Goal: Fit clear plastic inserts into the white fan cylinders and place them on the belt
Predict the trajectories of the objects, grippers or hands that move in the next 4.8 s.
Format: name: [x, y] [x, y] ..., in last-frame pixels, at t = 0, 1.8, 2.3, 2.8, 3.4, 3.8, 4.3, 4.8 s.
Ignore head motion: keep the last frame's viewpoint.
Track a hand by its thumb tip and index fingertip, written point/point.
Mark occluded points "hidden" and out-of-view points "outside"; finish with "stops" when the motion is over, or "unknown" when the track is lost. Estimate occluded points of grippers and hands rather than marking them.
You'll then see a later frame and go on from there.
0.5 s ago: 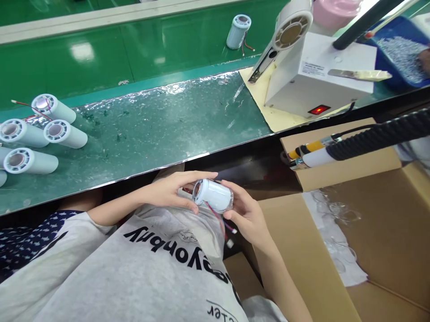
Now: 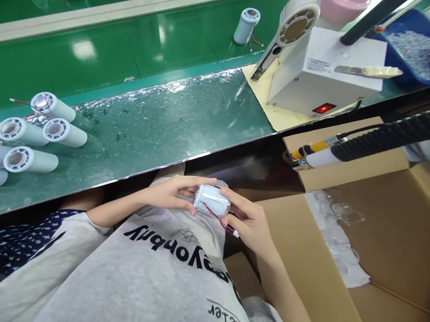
white fan cylinder with wires: [211, 201] [182, 32] stops
white fan cylinder with wires: [65, 133] hidden [26, 144] [166, 184] [197, 183] [202, 180] [204, 190] [204, 190]
clear plastic insert: [214, 202] [182, 35] stops
clear plastic insert: hidden hidden hidden [202, 189] [210, 186] [209, 184] [209, 193] [210, 193]
left hand: [198, 217]/[221, 181] [185, 39]/[166, 16] [70, 115]/[47, 130] [172, 166]/[176, 175] [200, 202]/[210, 178] [201, 196]/[210, 167] [198, 211]/[218, 175] [196, 210]/[217, 177]

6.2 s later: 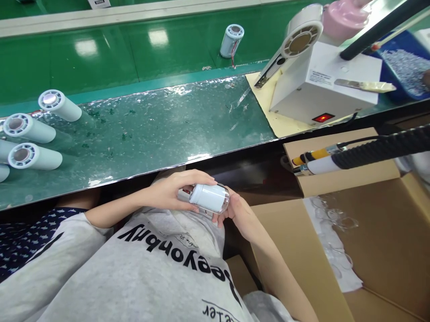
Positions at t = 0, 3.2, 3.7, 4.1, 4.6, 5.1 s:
white fan cylinder with wires: [208, 197] [201, 39] stops
white fan cylinder with wires: [60, 105] [70, 112] [155, 145] [180, 162] [199, 177] [204, 190]
clear plastic insert: [216, 199] [201, 42] stops
clear plastic insert: hidden hidden hidden hidden [282, 222] [223, 190]
left hand: [200, 213]/[219, 187] [88, 109]/[69, 110] [148, 126]/[163, 138] [185, 145]/[190, 152] [211, 161]/[210, 171] [213, 193]/[215, 186]

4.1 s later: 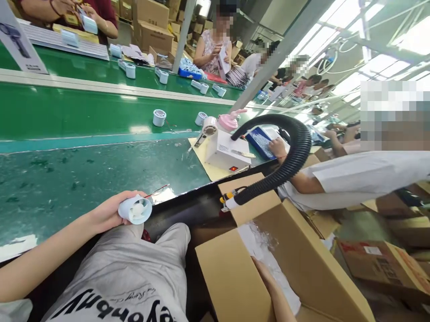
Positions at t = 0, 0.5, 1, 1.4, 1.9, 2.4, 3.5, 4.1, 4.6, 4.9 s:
white fan cylinder with wires: [135, 209] [153, 222] [157, 235] [164, 235] [157, 228] [151, 257] [213, 215] [208, 218] [197, 255] [183, 241]
clear plastic insert: hidden [219, 255] [175, 232] [175, 234] [164, 229] [158, 260] [215, 219] [214, 225] [226, 281] outside
left hand: [141, 193]/[146, 198] [164, 206]/[163, 215] [165, 237]/[168, 229] [165, 253]/[173, 222] [156, 246]/[168, 212] [139, 283]/[169, 239] [220, 217]/[215, 203] [210, 223]/[207, 204] [188, 272]/[194, 237] [188, 240]/[187, 231]

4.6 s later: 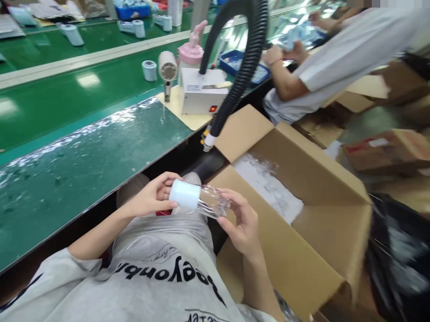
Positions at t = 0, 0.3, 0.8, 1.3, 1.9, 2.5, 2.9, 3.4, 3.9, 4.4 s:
white fan cylinder with wires: [185, 194] [176, 191] [176, 187] [162, 187] [159, 188] [156, 190] [156, 191] [157, 195] [157, 196] [157, 198]
clear plastic insert: [214, 202] outside hidden hidden hidden hidden hidden hidden hidden hidden
clear plastic insert: hidden hidden hidden [272, 167] [177, 181] [164, 187] [162, 192] [162, 194] [162, 196] [163, 198]
left hand: [178, 207]/[180, 183] [177, 187]/[178, 183] [182, 179]/[178, 178] [165, 170]/[168, 177] [166, 189]/[166, 184] [160, 203]/[166, 180] [154, 210]/[163, 175] [154, 215]/[162, 179] [155, 216]/[164, 180] [154, 219]/[161, 181]
right hand: [216, 212]/[220, 195] outside [289, 184]/[288, 186] [272, 157]/[271, 162] [176, 187]/[168, 187] [164, 184]/[170, 191] [166, 204]/[162, 185] [164, 203]/[165, 184] [164, 193]/[166, 187] [164, 179]/[163, 197]

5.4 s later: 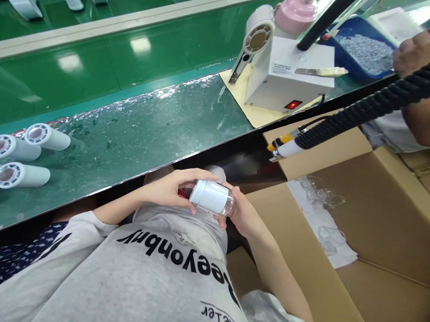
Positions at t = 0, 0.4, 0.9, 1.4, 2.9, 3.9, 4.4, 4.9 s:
white fan cylinder with wires: [210, 196] [242, 167] [251, 166] [236, 192] [220, 196] [184, 172] [189, 179] [198, 184]
clear plastic insert: [218, 199] [243, 173] [255, 173] [243, 196] [226, 199] [262, 201] [275, 210] outside
left hand: [197, 218]/[220, 181] [247, 170]/[248, 152] [254, 177]/[260, 155] [217, 212]/[242, 179] [213, 217]/[229, 182] [187, 155]/[189, 167] [193, 166]/[194, 173] [208, 170]/[205, 181]
right hand: [233, 183]/[215, 197] [254, 161]/[233, 171] [266, 159]/[244, 169] [267, 184]/[236, 193] [227, 206]/[241, 196] [256, 208]/[277, 222] [270, 218]/[297, 226] outside

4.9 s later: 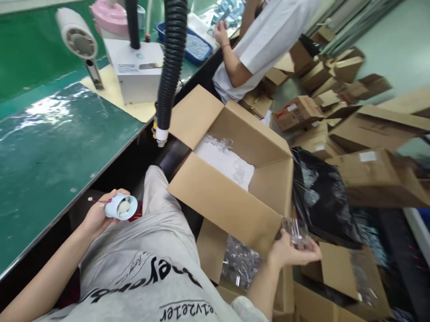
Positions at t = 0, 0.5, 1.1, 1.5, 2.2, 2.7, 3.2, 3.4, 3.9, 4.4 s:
white fan cylinder with wires: [121, 207] [139, 189] [133, 192] [123, 202] [116, 205] [113, 217] [113, 218] [114, 217] [117, 218] [119, 211]
clear plastic insert: hidden [245, 185] [223, 165] [146, 187] [124, 203] [120, 215] [121, 215] [122, 215] [125, 215] [125, 209]
left hand: [123, 188]/[128, 198] [140, 178]/[144, 180] [132, 175]/[135, 182] [132, 198]/[131, 194] [120, 221]/[122, 186] [116, 243]/[116, 197] [118, 242]/[118, 199] [118, 242]/[117, 199] [118, 244]/[118, 199] [115, 234]/[117, 196]
right hand: [277, 223]/[303, 224] [249, 178]/[250, 180] [219, 170]/[217, 168] [148, 196]/[140, 196] [130, 215]/[123, 203] [128, 227]/[124, 204] [123, 222]/[126, 199] [120, 212]/[128, 199] [118, 196]/[129, 210] [129, 201]/[133, 198]

